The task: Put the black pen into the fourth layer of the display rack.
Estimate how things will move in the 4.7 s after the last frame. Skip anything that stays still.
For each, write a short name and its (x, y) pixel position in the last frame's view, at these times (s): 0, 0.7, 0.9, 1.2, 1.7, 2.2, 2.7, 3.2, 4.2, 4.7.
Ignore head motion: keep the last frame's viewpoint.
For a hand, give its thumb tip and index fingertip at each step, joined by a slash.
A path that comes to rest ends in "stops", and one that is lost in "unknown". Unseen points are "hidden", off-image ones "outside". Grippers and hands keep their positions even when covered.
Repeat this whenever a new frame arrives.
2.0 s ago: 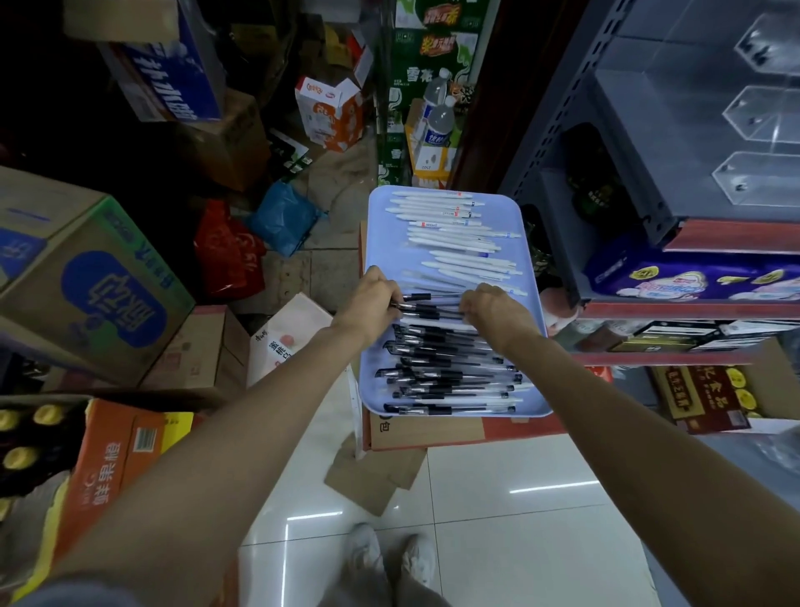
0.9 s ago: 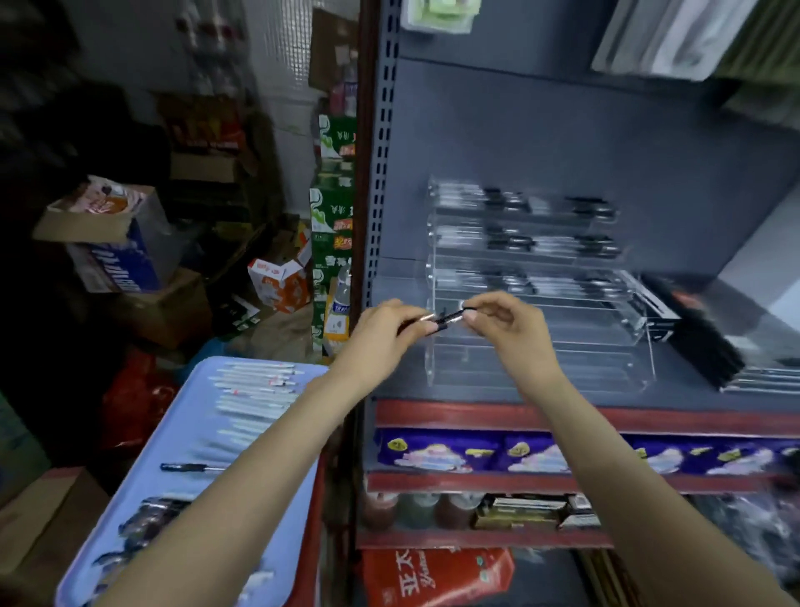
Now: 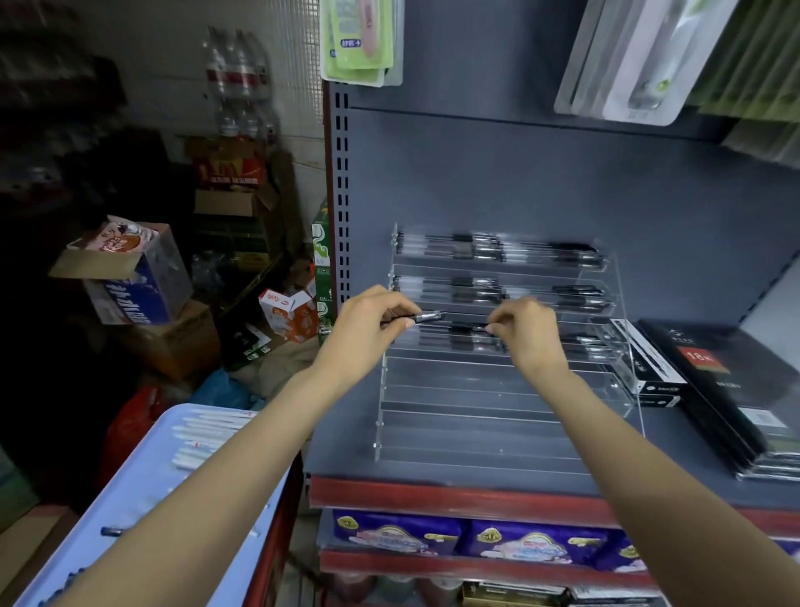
black gel pen: (402, 318) (455, 311) (449, 325) (444, 328) hidden hidden hidden hidden hidden hidden
black gel pen: (122, 533) (122, 533) (122, 533) (122, 533) (122, 533) (122, 533) (122, 533) (109, 543) (90, 500) (270, 413)
black gel pen: hidden hidden hidden hidden hidden hidden hidden hidden (139, 490) (291, 403)
left hand: (410, 318)/(419, 309) (393, 309)/(381, 276) (394, 325)/(385, 298) (393, 325)/(386, 300) (367, 335)/(369, 321) (116, 479)/(130, 474) (82, 538)/(122, 515) (99, 559)/(108, 550) (101, 473)/(123, 467) (313, 404)/(300, 429)
right hand: (491, 324)/(489, 325) (510, 313)/(504, 306) (503, 320)/(497, 316) (491, 327)/(487, 323) (431, 324)/(426, 321) (185, 486)/(186, 475) (180, 548)/(183, 533) (184, 554)/(179, 560) (165, 522)/(176, 516) (339, 377)/(337, 344)

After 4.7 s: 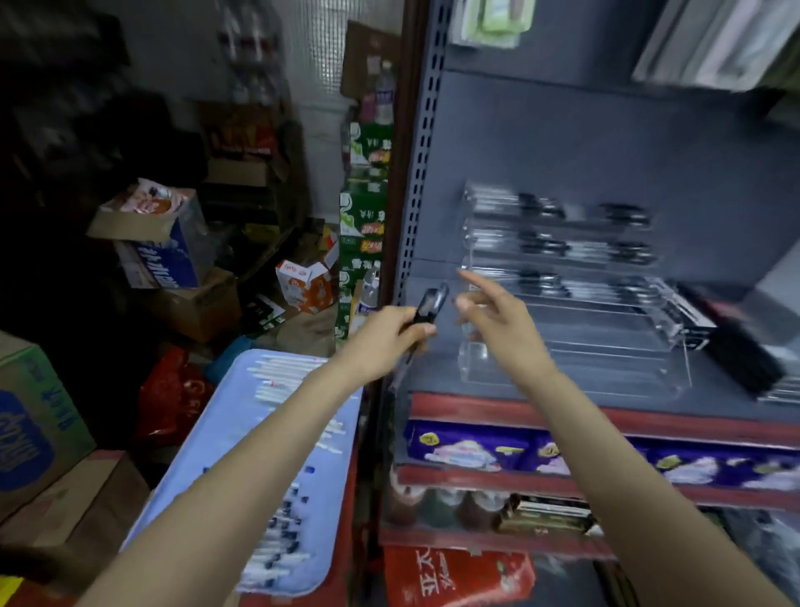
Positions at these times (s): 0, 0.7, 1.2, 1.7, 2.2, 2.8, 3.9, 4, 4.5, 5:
black gel pen: (422, 319) (547, 266) (529, 273) hidden hidden hidden hidden hidden hidden hidden
black gel pen: (419, 320) (479, 245) (491, 256) (529, 259) (528, 272) (528, 273) (525, 273) hidden hidden hidden
left hand: (435, 323)/(430, 341) (474, 253)/(473, 215) (486, 257)/(491, 249) (526, 255)/(530, 247) (505, 265)/(508, 263) (501, 270)/(503, 268) (500, 267)/(506, 258) (492, 272)/(497, 264) (267, 397)/(274, 390) (191, 479)/(205, 475)
right hand: (460, 299)/(454, 274) (571, 260)/(566, 257) (559, 272)/(554, 272) (562, 255)/(555, 251) (566, 273)/(558, 270) (561, 280)/(554, 275) (553, 273)/(546, 267) (539, 278)/(533, 271) (324, 417)/(320, 414) (264, 499)/(262, 492)

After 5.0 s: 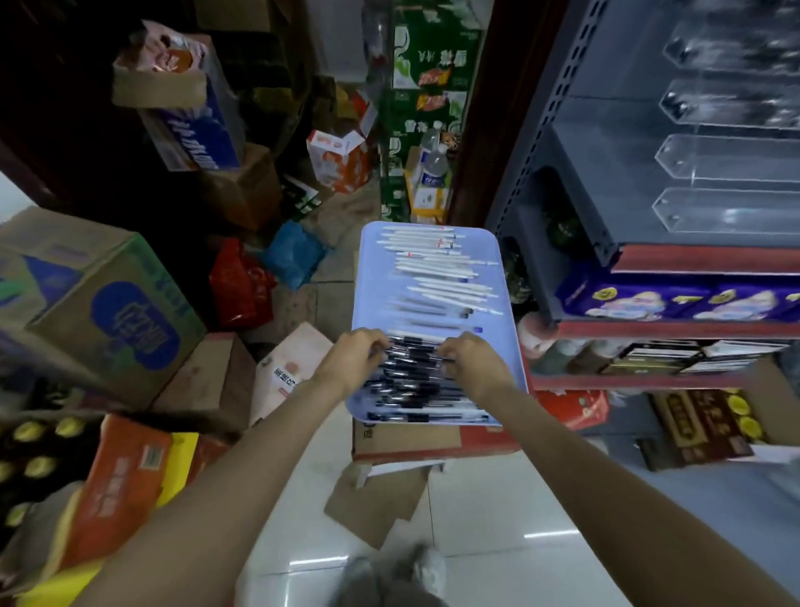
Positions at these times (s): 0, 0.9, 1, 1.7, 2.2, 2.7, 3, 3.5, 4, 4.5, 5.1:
black gel pen: hidden (426, 331) (435, 312) (748, 176) outside outside outside hidden hidden hidden hidden
black gel pen: hidden (418, 334) (429, 316) (751, 171) outside outside outside outside outside outside hidden
left hand: (381, 350)/(387, 346) (396, 308)/(395, 305) (409, 288)/(408, 284) (770, 156)/(762, 176) outside outside outside outside outside outside outside
right hand: (448, 363)/(439, 358) (450, 345)/(447, 341) (458, 335)/(460, 329) (734, 202)/(745, 195) outside outside outside outside outside outside outside

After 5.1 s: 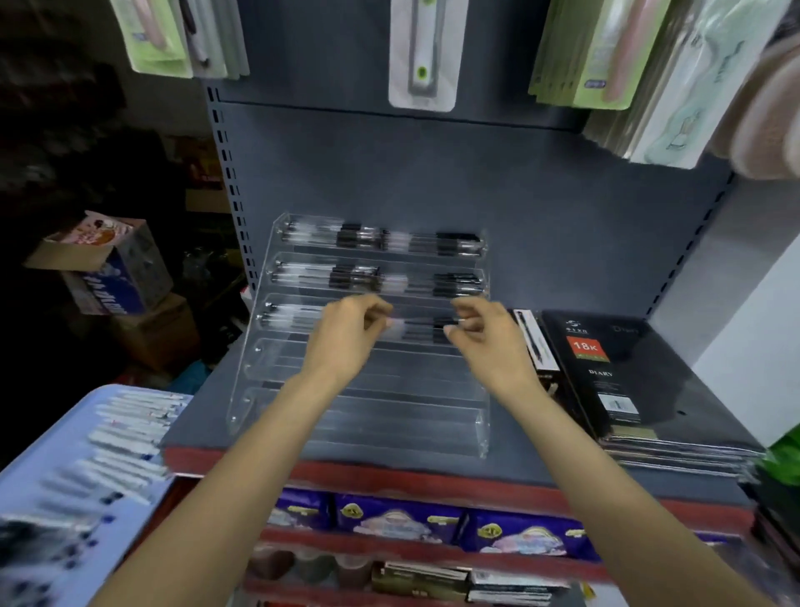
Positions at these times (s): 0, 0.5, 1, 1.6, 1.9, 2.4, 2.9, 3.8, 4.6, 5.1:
black gel pen: hidden hidden hidden (15, 539) outside (107, 422) (364, 368) (431, 328) hidden hidden
black gel pen: hidden hidden hidden (2, 555) outside (97, 423) (343, 358) (408, 313) (425, 324) (423, 328)
left hand: (388, 316)/(390, 307) (13, 511)/(28, 491) outside outside outside (104, 427)/(106, 445) (345, 375)/(333, 388) (409, 315)/(408, 311) (395, 321)/(400, 320) (396, 328)/(402, 324)
right hand: (445, 324)/(448, 301) (91, 510)/(93, 488) (19, 576)/(34, 546) (43, 564)/(53, 558) (9, 558)/outside (107, 431)/(130, 406) (407, 360)/(401, 356) (477, 320)/(483, 306) (460, 320)/(454, 318) (456, 333)/(450, 322)

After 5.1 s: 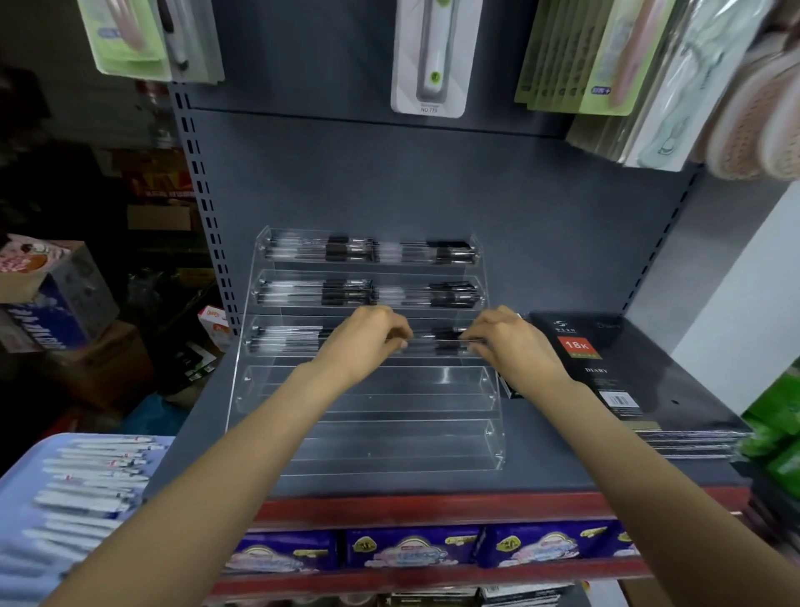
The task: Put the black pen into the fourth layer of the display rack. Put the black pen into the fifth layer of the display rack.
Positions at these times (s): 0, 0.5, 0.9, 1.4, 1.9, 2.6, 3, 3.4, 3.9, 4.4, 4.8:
black gel pen: hidden hidden hidden hidden outside outside outside (244, 407) (320, 374) (313, 384) (323, 381)
black gel pen: hidden hidden hidden hidden hidden outside outside (207, 420) (258, 336) (260, 355) (276, 365)
left hand: (404, 338)/(408, 333) (405, 335)/(411, 322) (316, 414)/(331, 392) outside outside outside outside (228, 416)/(207, 436) (245, 342)/(264, 319) (249, 358)/(260, 348) (268, 363)/(281, 353)
right hand: (467, 338)/(457, 327) (472, 340)/(461, 325) (381, 403)/(371, 388) outside outside/(41, 599) outside outside/(2, 506) (283, 385)/(268, 380) (359, 371)/(362, 370) (357, 382)/(351, 384) (369, 376)/(364, 374)

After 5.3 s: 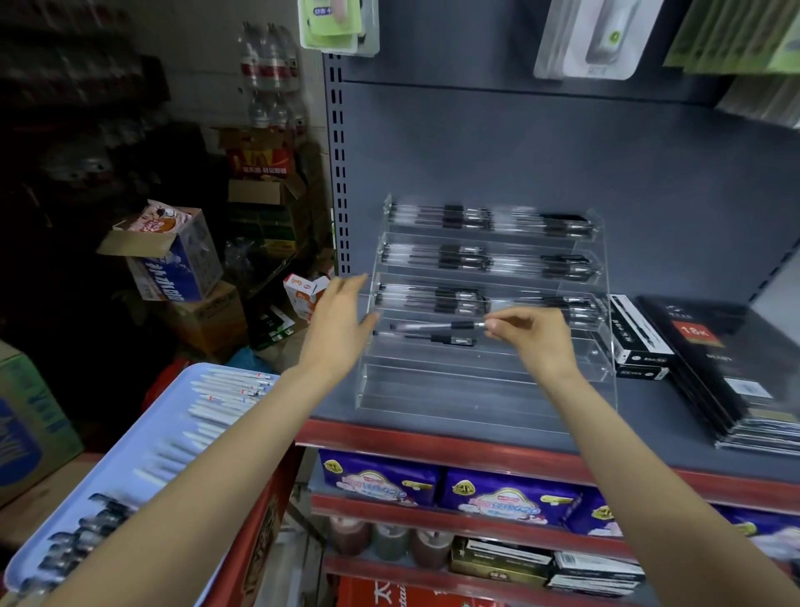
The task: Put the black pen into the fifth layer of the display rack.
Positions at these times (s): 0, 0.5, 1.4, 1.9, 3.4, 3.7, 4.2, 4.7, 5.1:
black gel pen: (438, 325) (418, 335) (392, 335) hidden hidden hidden hidden hidden hidden
black gel pen: hidden hidden hidden (139, 506) (373, 336) (426, 333) (438, 340) (427, 339) (438, 340)
frosted translucent pen: hidden hidden hidden hidden (432, 338) (541, 321) (539, 309) (515, 314) (501, 334)
left hand: (376, 309)/(366, 271) (369, 328)/(364, 312) (127, 431)/(134, 424) (84, 496)/(114, 480) (375, 343)/(389, 341) (421, 334)/(423, 329) (427, 336)/(419, 347) (420, 341)/(409, 331) (451, 354)/(454, 339)
right hand: (487, 323)/(484, 319) (469, 341)/(461, 343) (200, 425)/(194, 419) (166, 509)/(176, 493) (416, 368)/(413, 368) (512, 340)/(528, 322) (523, 320)/(514, 317) (501, 323)/(492, 319) (481, 345)/(481, 339)

